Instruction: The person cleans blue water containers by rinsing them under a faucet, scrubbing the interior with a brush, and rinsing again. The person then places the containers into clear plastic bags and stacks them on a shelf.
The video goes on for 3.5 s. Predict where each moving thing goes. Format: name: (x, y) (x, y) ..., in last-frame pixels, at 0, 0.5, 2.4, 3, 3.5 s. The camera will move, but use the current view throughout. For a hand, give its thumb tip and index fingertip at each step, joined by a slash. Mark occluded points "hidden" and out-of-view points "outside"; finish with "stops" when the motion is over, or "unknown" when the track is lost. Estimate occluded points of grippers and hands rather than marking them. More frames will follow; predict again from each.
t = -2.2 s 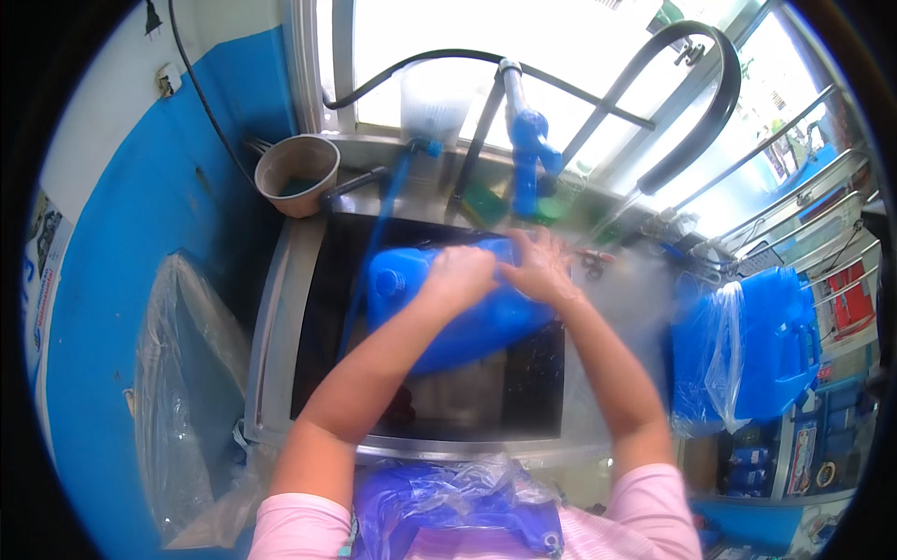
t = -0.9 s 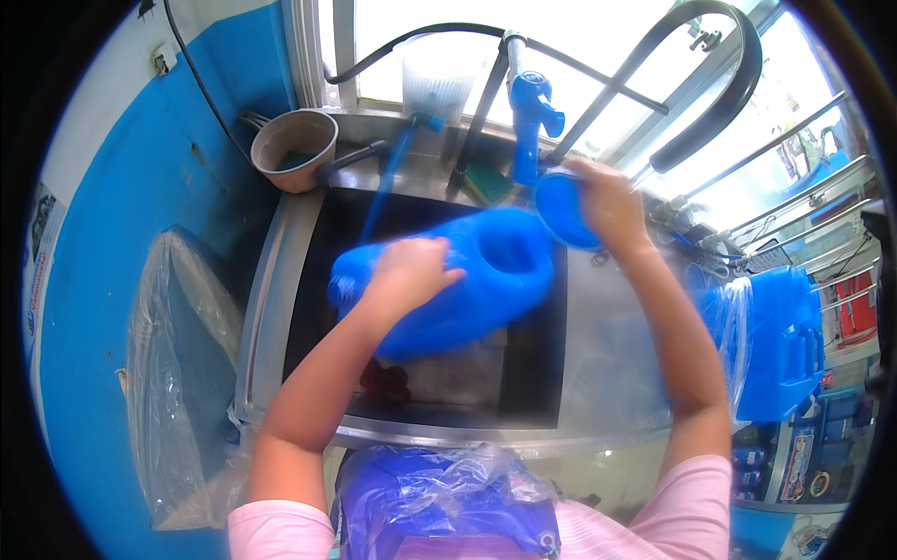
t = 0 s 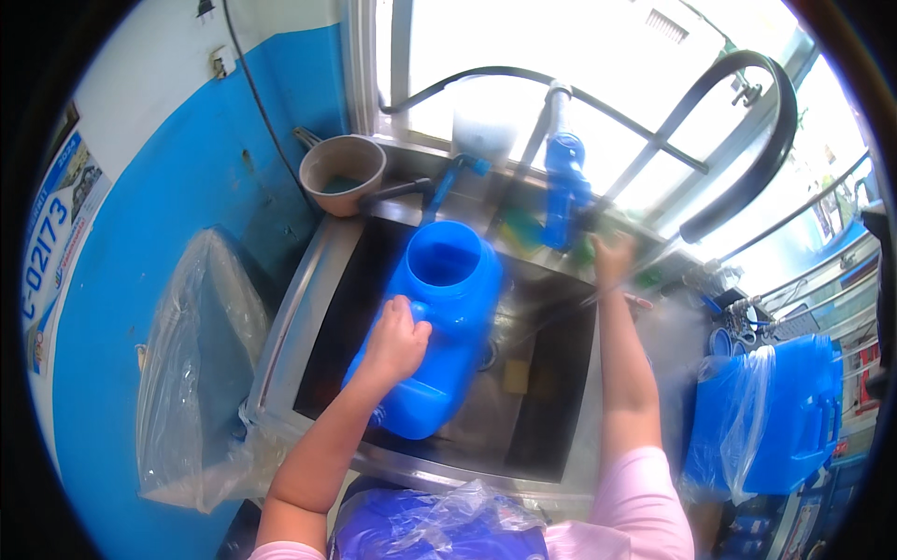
blue water container: (432, 329) (469, 340) (430, 324) (455, 315) (447, 311)
green soap bottle: (589, 246) (594, 226) (621, 237) stops
yellow sponge: (516, 375) hidden hidden (401, 314) (381, 294)
left hand: (423, 320)/(407, 308) (489, 340)/(475, 322) (393, 315)/(395, 313) (471, 303)/(446, 290) (450, 302)/(435, 289)
right hand: (590, 234)/(617, 226) (608, 234)/(578, 215) (488, 346)/(498, 344) (430, 345)/(411, 313) (404, 334)/(395, 321)

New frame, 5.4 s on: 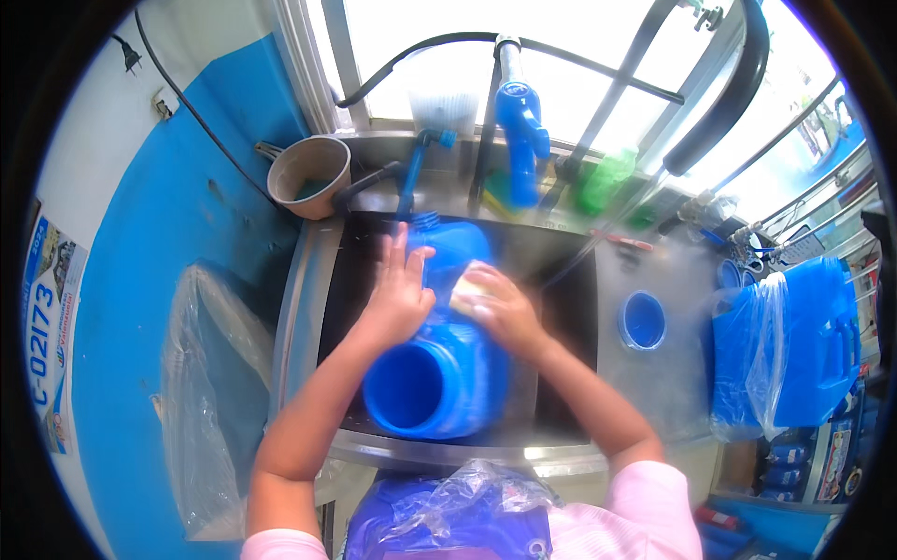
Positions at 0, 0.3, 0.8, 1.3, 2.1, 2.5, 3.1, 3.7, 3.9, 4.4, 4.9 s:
blue water container: (437, 333) (434, 318) (420, 306) (427, 314) (426, 322) (428, 318) (479, 287) (435, 350) (420, 375) stops
yellow sponge: (471, 290) (468, 262) (493, 344) (507, 287) (509, 268) (510, 252) (520, 284) (526, 305) (513, 324) (496, 319) (516, 340)
small blue spout cap: (425, 221) (455, 205) (416, 200) (405, 211) (477, 279) hidden hidden hidden (304, 383) stops
left hand: (430, 291)/(423, 260) (443, 256)/(412, 225) (398, 240)/(387, 254) (386, 256)/(375, 267) (424, 324)/(412, 298) (435, 294)/(421, 283) (470, 277)/(448, 259) (397, 375)/(377, 359) (377, 421)/(357, 406) (371, 421)/(355, 403) (381, 418)/(362, 401)
right hand: (472, 316)/(461, 306) (448, 297)/(433, 267) (480, 349)/(468, 349) (495, 279)/(487, 280) (476, 267)/(461, 268) (515, 265)/(494, 254) (427, 319)/(419, 296) (516, 305)/(506, 302) (509, 334)/(505, 324) (493, 313)/(492, 322) (510, 335)/(508, 348)

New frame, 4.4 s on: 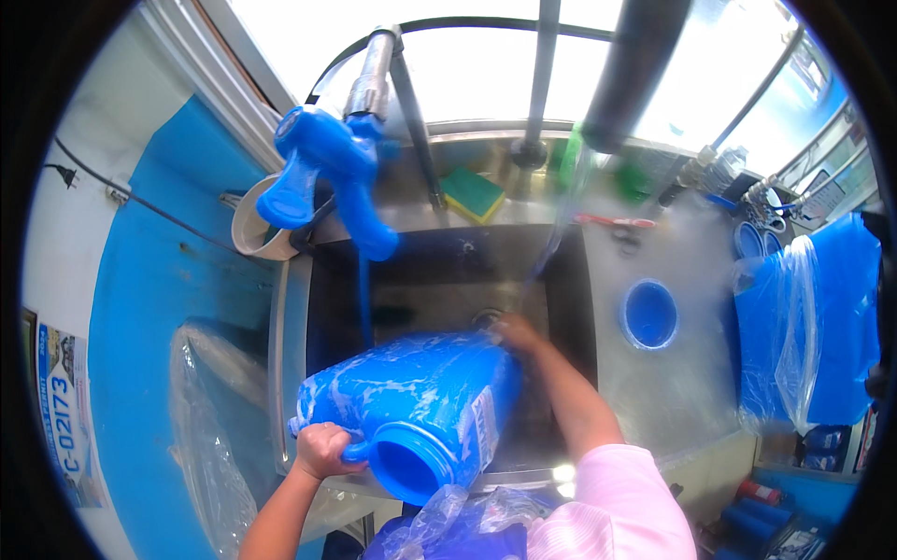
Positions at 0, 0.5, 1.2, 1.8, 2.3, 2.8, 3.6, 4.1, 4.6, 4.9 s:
blue water container: (413, 406) (410, 411) (398, 411) (454, 344) (465, 349) (475, 327) (441, 320) (441, 319) (435, 313) (443, 313)
yellow sponge: (493, 330) (518, 351) (399, 199) stops
small blue spout cap: (296, 426) (296, 424) (302, 438) (358, 348) (364, 331) (594, 368) (562, 303) (540, 262) (525, 256) (525, 231)
left hand: (367, 458)/(348, 443) (375, 454)/(353, 441) (389, 430)/(361, 424) (474, 308)/(444, 295) (494, 317)/(467, 300) (544, 289)/(540, 281) (460, 248)/(465, 245) (464, 250)/(467, 248) (455, 249)/(463, 257) (451, 247)/(454, 247)
right hand: (495, 321)/(496, 330) (513, 343)/(515, 355) (413, 234)/(385, 209) (547, 262)/(547, 265) (515, 263)/(513, 253) (489, 220)/(483, 237) (518, 256)/(540, 243) (543, 267)/(556, 254) (521, 288)/(535, 263) (520, 233)/(512, 216)

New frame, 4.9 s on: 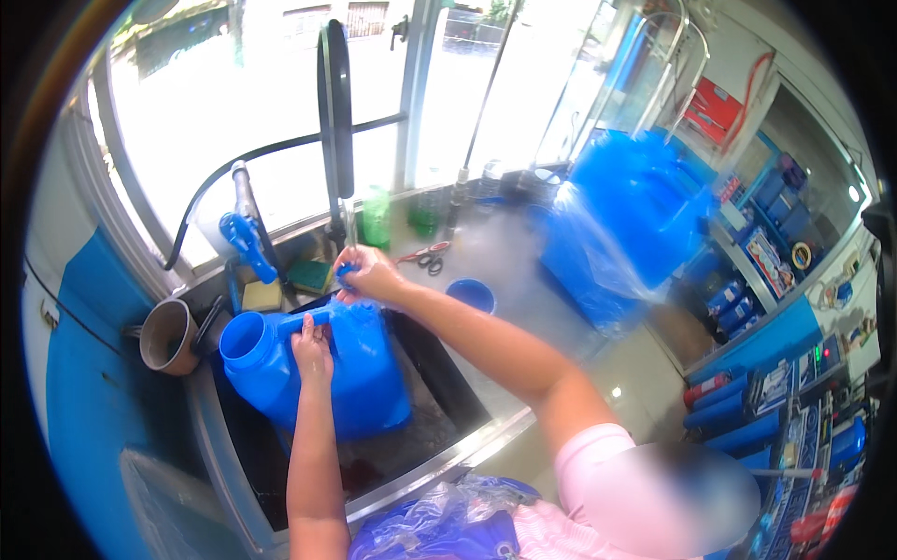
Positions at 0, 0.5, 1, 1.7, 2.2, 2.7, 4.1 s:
blue water container: (320, 367) (318, 368) (316, 371) (316, 370) (317, 367) (353, 353) (375, 383)
small blue spout cap: (346, 276) (356, 278) (364, 305) (365, 302) (367, 303) (437, 330) hidden
left hand: (306, 315)/(309, 316) (317, 312)/(320, 313) (315, 311)/(317, 310) (312, 311)/(317, 309) (315, 310)/(320, 309) (383, 303)/(384, 303) (318, 385)/(315, 383)
right hand: (344, 278)/(335, 270) (362, 258)/(344, 272) (366, 310)/(357, 301) (352, 306)/(361, 294) (356, 303)/(368, 292) (430, 330)/(442, 334) (395, 375)/(402, 371)

